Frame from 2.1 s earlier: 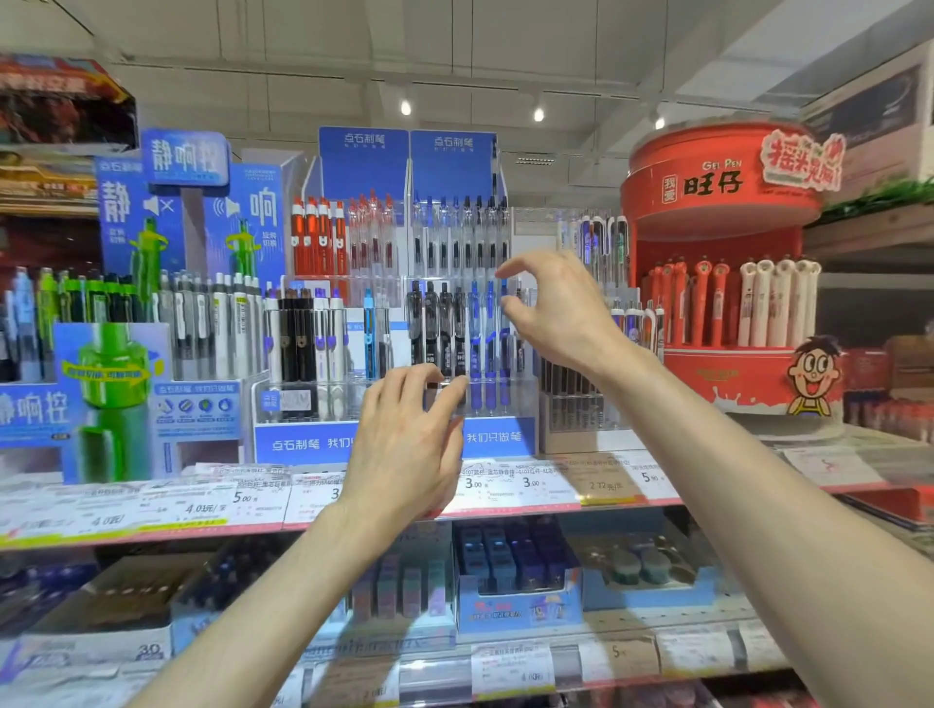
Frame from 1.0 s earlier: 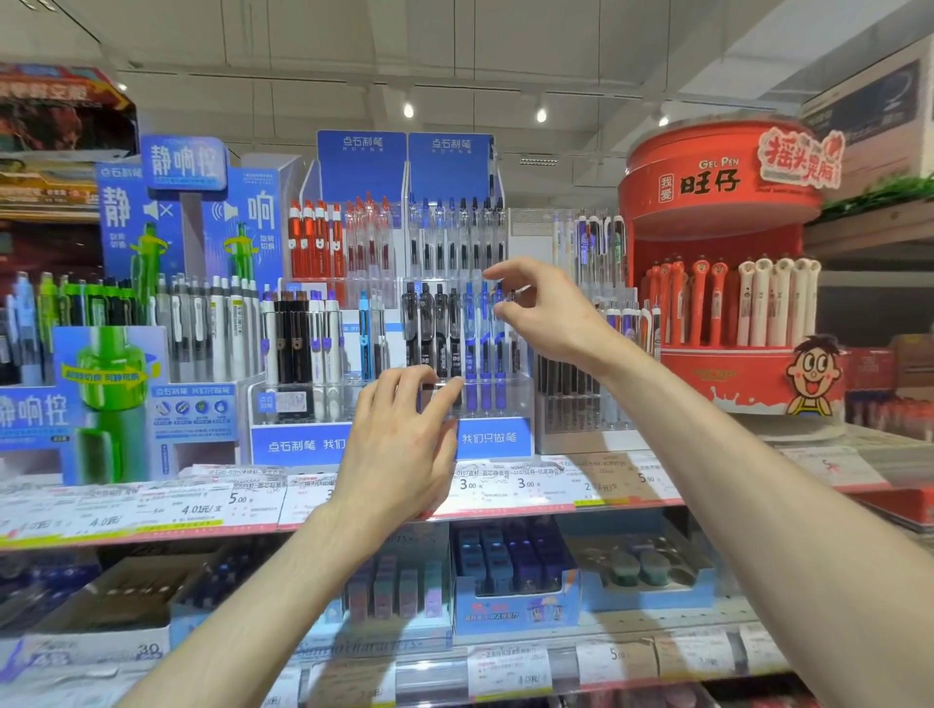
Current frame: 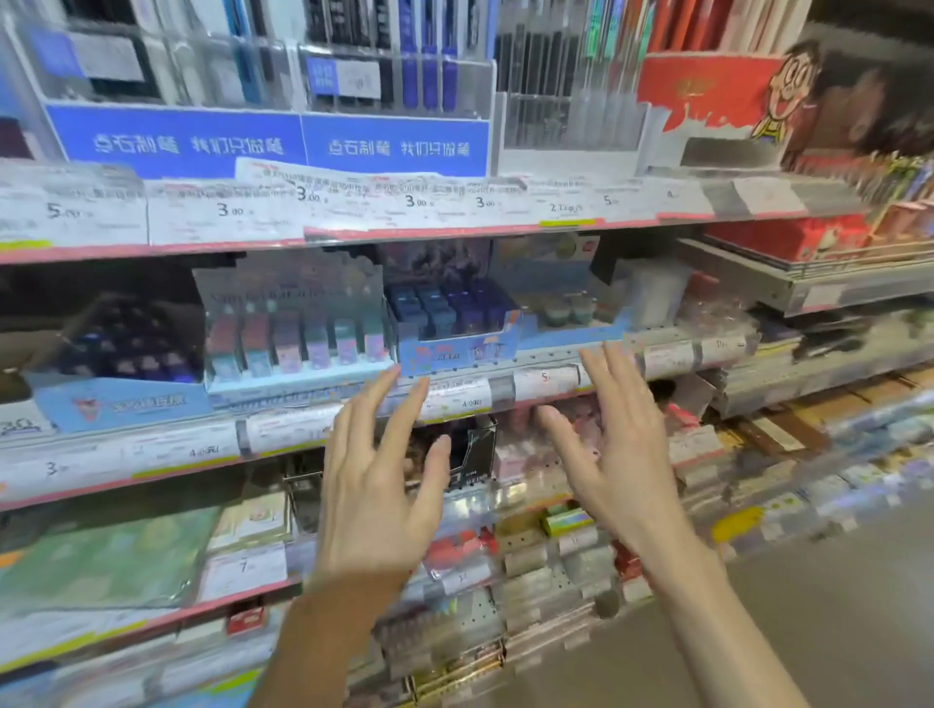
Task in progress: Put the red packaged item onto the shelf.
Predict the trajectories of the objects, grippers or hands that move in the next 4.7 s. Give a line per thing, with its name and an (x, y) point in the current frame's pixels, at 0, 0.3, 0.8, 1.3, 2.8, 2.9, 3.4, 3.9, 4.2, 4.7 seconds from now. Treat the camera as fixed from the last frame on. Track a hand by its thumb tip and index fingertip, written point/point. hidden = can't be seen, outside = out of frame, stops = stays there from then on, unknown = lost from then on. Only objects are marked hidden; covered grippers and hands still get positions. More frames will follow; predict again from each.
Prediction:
red and clear packaged item: hidden (651, 418) (651, 418) (656, 415) (816, 293) (816, 280) (760, 264) (784, 260) (780, 261) (796, 260)
left hand: (439, 440)/(424, 383) (500, 498)/(477, 456) (649, 441)/(625, 418) (641, 424)/(620, 403) (717, 309)/(707, 278) (705, 307)/(693, 277) (688, 316)/(679, 275) stops
right hand: (549, 413)/(583, 350) (603, 493)/(624, 454) (709, 435)/(706, 411) (669, 427)/(650, 398) (806, 327)/(800, 302) (803, 317)/(804, 297) (721, 299)/(730, 281) (735, 309)/(707, 294) (736, 316)/(714, 284) (745, 305)/(724, 289)

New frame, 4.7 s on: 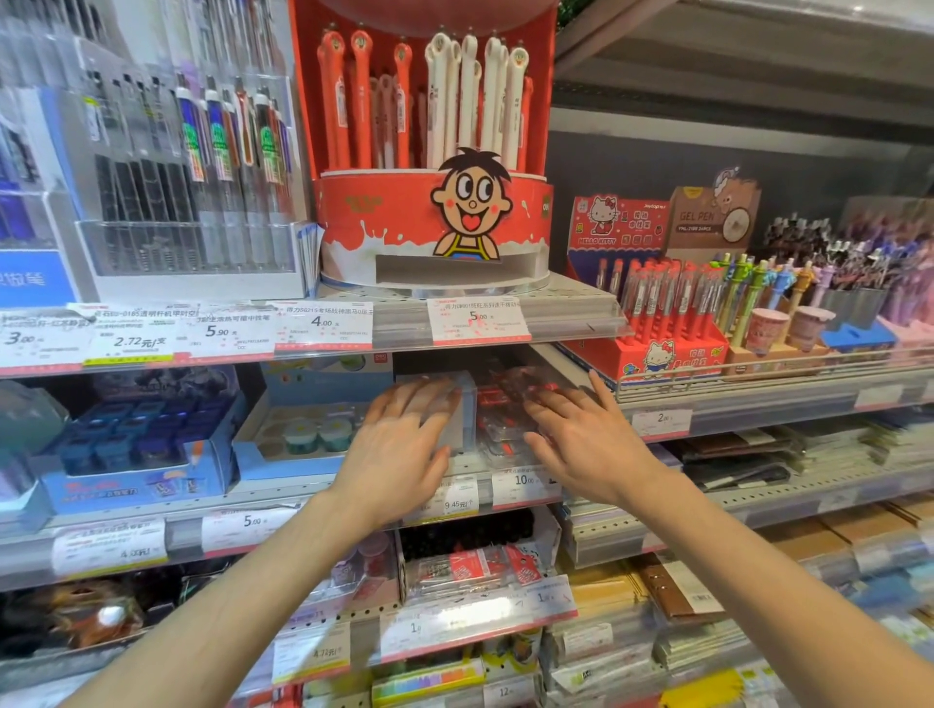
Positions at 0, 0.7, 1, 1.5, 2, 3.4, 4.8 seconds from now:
red and clear packaged item: (531, 391) (535, 391) (551, 410) stops
red and clear packaged item: (470, 565) (470, 565) (470, 565) (471, 567) (465, 569) (533, 420) (502, 421)
left hand: (444, 448)/(451, 393) (448, 446)/(453, 391) (431, 502)/(426, 460) (430, 607)/(434, 565) (433, 588)/(427, 566) (452, 428)/(456, 383) (436, 438)/(447, 378)
right hand: (530, 435)/(534, 409) (521, 432)/(531, 391) (546, 481)/(554, 438) (501, 584)/(502, 557) (490, 583)/(482, 545) (552, 450)/(563, 425) (490, 436)/(497, 396)

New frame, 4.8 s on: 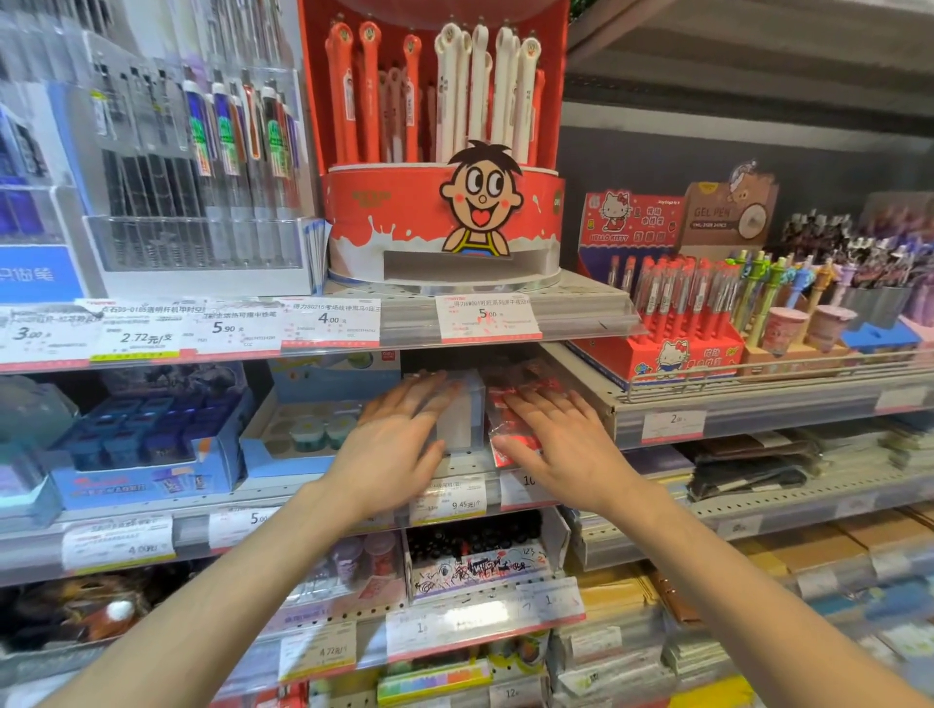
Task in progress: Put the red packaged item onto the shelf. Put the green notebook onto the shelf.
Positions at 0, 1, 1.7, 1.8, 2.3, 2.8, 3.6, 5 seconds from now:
left hand: (443, 437)/(455, 377) (421, 529)/(403, 469) outside outside outside outside outside outside
right hand: (499, 436)/(506, 395) (531, 527)/(545, 465) outside/(442, 659) outside/(403, 670) outside outside outside outside

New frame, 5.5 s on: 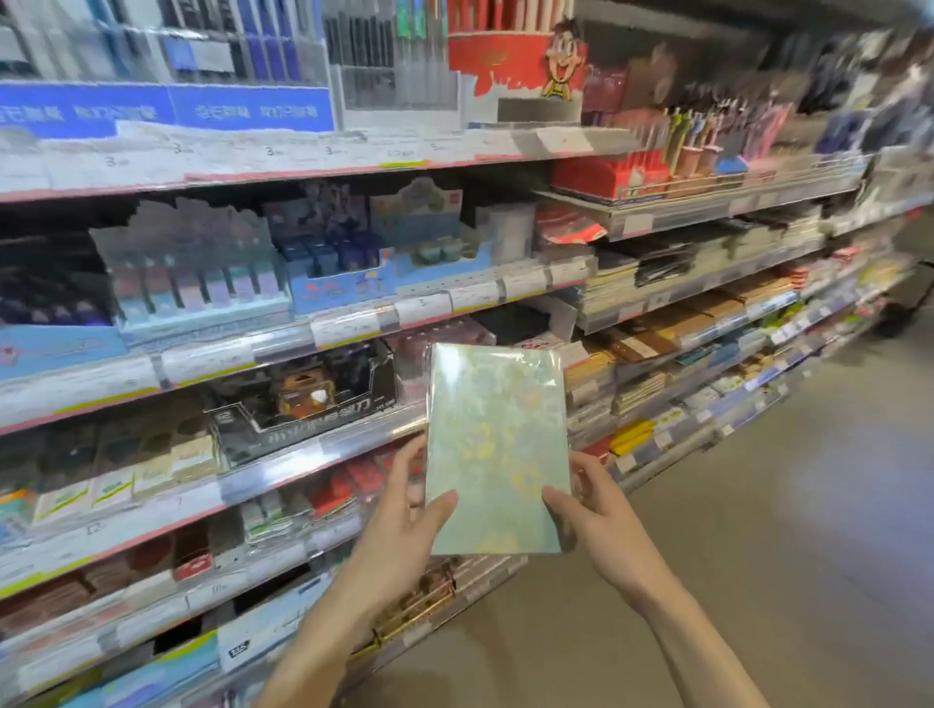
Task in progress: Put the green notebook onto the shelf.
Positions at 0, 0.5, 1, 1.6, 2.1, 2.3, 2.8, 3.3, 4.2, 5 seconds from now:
green floral notebook: (498, 448) (654, 344) (724, 302) (792, 282) (759, 258) (741, 251) (730, 242) (733, 237) (713, 238) (717, 236)
left hand: (456, 490)/(436, 435) (622, 363)/(615, 324) (700, 318)/(689, 288) (788, 294)/(769, 271) (757, 267)/(739, 251) (741, 256)/(721, 244) (763, 245)/(726, 232) (745, 242)/(720, 231) (723, 240)/(708, 246) (729, 241)/(710, 234)
right hand: (547, 486)/(549, 453) (691, 375)/(695, 355) (757, 325)/(759, 311) (822, 298)/(820, 286) (786, 268)/(780, 261) (766, 256)/(762, 250) (743, 231)/(733, 232) (763, 240)/(746, 233) (735, 239)/(734, 243) (743, 236)/(727, 226)

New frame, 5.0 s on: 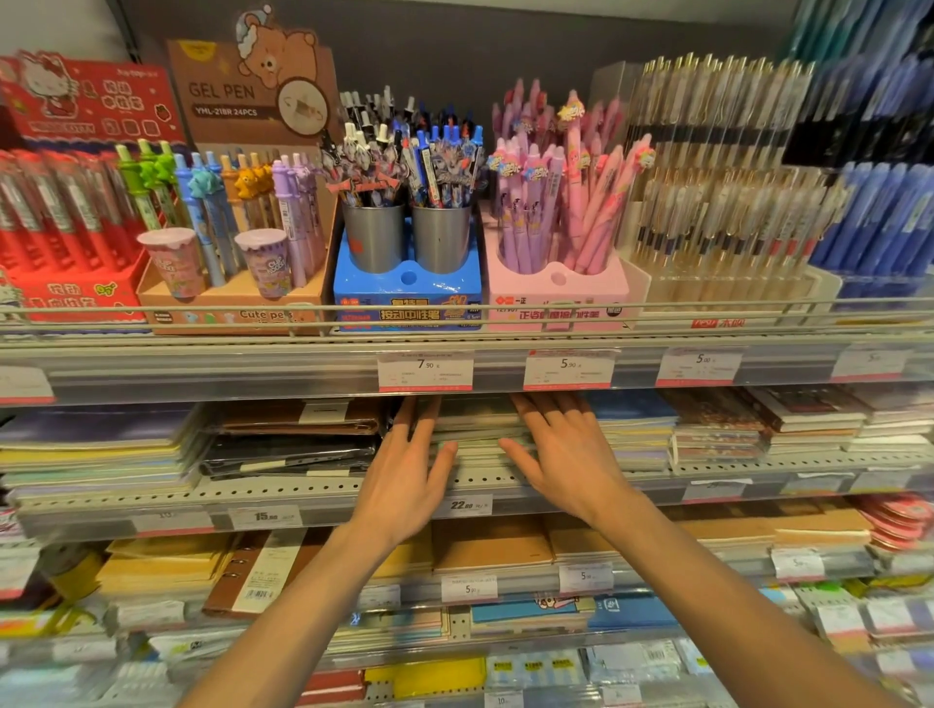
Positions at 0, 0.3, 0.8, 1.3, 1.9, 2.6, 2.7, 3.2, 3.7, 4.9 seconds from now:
left hand: (452, 441)/(439, 410) (454, 484)/(431, 432) (404, 660)/(376, 614) outside outside outside outside outside outside outside
right hand: (505, 437)/(519, 398) (511, 484)/(524, 428) (472, 646)/(485, 596) outside/(191, 705) outside outside outside outside outside outside

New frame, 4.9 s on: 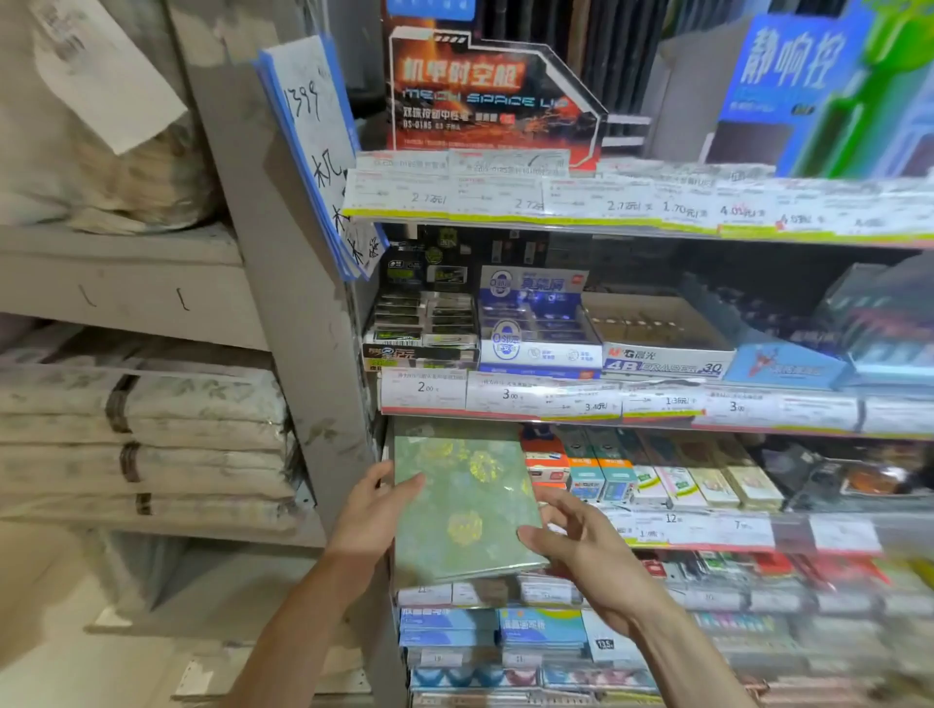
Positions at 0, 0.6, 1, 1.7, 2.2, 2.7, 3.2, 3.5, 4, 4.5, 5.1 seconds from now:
green floral notebook: (464, 501) (451, 573) (556, 639) outside outside outside outside outside outside outside outside
left hand: (434, 467)/(411, 462) (419, 569)/(405, 539) (509, 631)/(503, 593) outside outside outside outside outside outside outside outside
right hand: (519, 535)/(520, 498) (505, 565)/(517, 591) (617, 652)/(613, 658) outside outside outside outside outside outside outside outside

